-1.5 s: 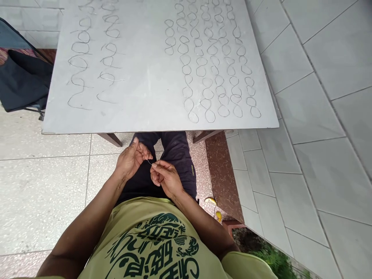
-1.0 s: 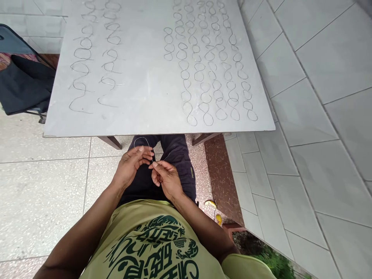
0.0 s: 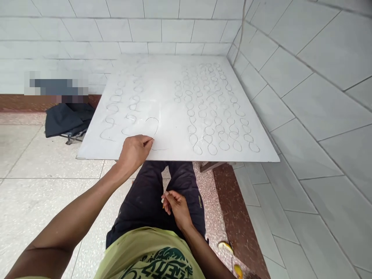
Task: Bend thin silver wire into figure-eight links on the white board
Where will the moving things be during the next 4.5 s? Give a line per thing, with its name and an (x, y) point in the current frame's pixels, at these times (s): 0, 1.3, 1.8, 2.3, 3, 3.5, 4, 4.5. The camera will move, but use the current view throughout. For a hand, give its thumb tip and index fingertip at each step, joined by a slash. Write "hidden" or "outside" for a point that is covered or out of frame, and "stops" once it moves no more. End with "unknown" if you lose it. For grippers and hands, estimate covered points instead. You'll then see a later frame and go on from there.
thin silver wire piece: (156, 133) hidden (154, 66) stops
thin silver wire piece: (177, 86) (177, 86) (177, 86) (180, 82) (166, 102) (169, 132) (170, 145) (163, 156)

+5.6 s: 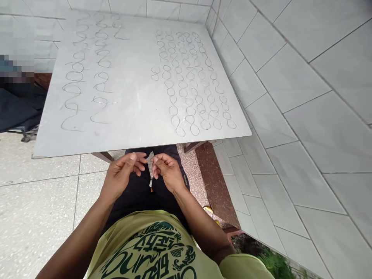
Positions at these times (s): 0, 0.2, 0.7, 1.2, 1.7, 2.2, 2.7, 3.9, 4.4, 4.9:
thin silver wire piece: (150, 158) (154, 166) (148, 158) (152, 160) (150, 159) (146, 159) (149, 160) (144, 159) (145, 160) (143, 165)
left hand: (137, 157)/(145, 156) (144, 167)/(148, 152) (144, 165)/(148, 163) (148, 168)/(152, 166) (148, 167)/(149, 164) (147, 168)/(148, 164) (148, 168)/(149, 164) (146, 167)/(146, 165) (146, 166)/(147, 162) (138, 158)/(140, 163)
right hand: (154, 157)/(152, 161) (149, 165)/(149, 169) (158, 164)/(155, 167) (151, 168)/(149, 173) (154, 162)/(150, 163) (154, 157)/(153, 160) (152, 157)/(154, 163) (157, 167)/(154, 164) (154, 170)/(153, 173) (152, 174)/(152, 179)

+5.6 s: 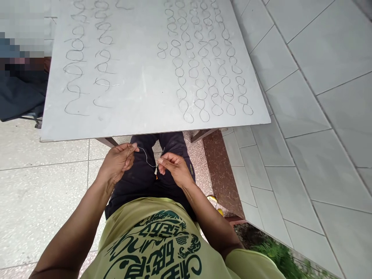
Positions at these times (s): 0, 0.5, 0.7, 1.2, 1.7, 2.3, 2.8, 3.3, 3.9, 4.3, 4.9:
thin silver wire piece: (148, 159) (147, 155) (145, 150) (147, 152) (145, 150) (145, 149) (146, 148) (147, 147) stops
left hand: (141, 145)/(138, 151) (128, 143)/(142, 146) (145, 155)/(147, 151) (149, 157)/(150, 156) (146, 155)/(146, 155) (145, 154)/(146, 154) (145, 154)/(147, 155) (146, 155)/(147, 150) (149, 153)/(149, 153) (148, 155)/(150, 156) (146, 153)/(146, 156)
right hand: (158, 159)/(159, 164) (159, 158)/(157, 162) (157, 159)/(156, 162) (155, 157)/(156, 162) (154, 157)/(155, 159) (149, 164)/(151, 160) (152, 160)/(152, 160) (161, 156)/(156, 158) (160, 155)/(154, 158) (159, 159)/(153, 163) (158, 151)/(154, 159)

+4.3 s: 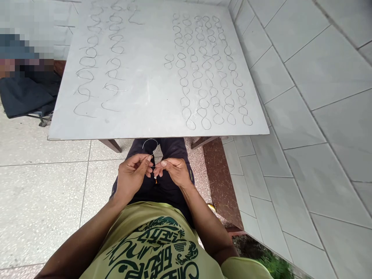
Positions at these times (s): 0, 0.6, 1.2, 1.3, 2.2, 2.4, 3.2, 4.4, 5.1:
thin silver wire piece: (153, 150) (152, 151) (147, 150) (147, 150) (149, 158) (149, 157) (149, 155) (129, 49) (132, 25)
left hand: (151, 158)/(153, 159) (149, 155)/(149, 159) (143, 150)/(146, 153) (137, 147)/(143, 149) (142, 147)/(140, 147) (141, 147)/(142, 149) (136, 153)/(139, 151) (125, 47)/(127, 56) (126, 9)/(123, 13)
right hand: (161, 162)/(156, 166) (161, 155)/(156, 162) (162, 154)/(155, 161) (163, 153)/(157, 161) (166, 156)/(160, 164) (167, 157)/(155, 160) (149, 162)/(146, 169) (156, 163)/(152, 169) (157, 150)/(154, 160)

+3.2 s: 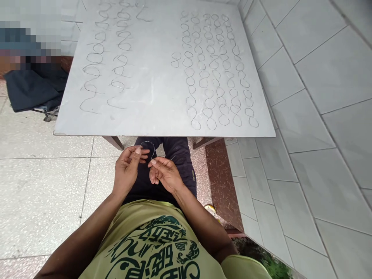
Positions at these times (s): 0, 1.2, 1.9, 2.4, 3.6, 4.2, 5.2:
thin silver wire piece: (153, 153) (138, 46) (140, 21) (144, 23) stops
thin silver wire piece: (176, 60) (176, 60) (176, 60) (176, 60) (154, 104) (158, 142) (151, 141)
left hand: (141, 150)/(143, 148) (133, 43)/(135, 53) (134, 5)/(132, 8) outside (156, 92)/(160, 93) (162, 138)/(157, 136) (154, 147)/(152, 147)
right hand: (153, 160)/(150, 167) (159, 161)/(155, 167) (161, 148)/(157, 159) unknown

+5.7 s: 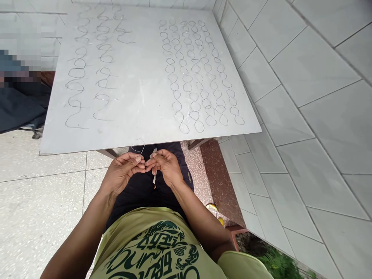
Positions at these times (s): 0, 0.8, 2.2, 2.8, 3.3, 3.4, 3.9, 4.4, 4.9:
thin silver wire piece: (140, 153) (140, 154) (146, 157) (149, 162) (151, 167) (151, 167) (148, 167) (148, 164) (148, 155)
left hand: (143, 159)/(142, 159) (145, 162)/(144, 161) (148, 165)/(147, 165) (142, 158)/(145, 158) (142, 158)/(139, 166) (141, 158)/(139, 165) (144, 156)/(147, 159) (131, 146)/(142, 150) (141, 160)/(145, 159)
right hand: (152, 152)/(155, 157) (156, 153)/(157, 160) (152, 169)/(154, 173) (153, 174)/(156, 178) (155, 180)/(159, 183) (155, 179)/(160, 182) (155, 174)/(158, 178) (155, 172)/(159, 176) (152, 166)/(154, 171)

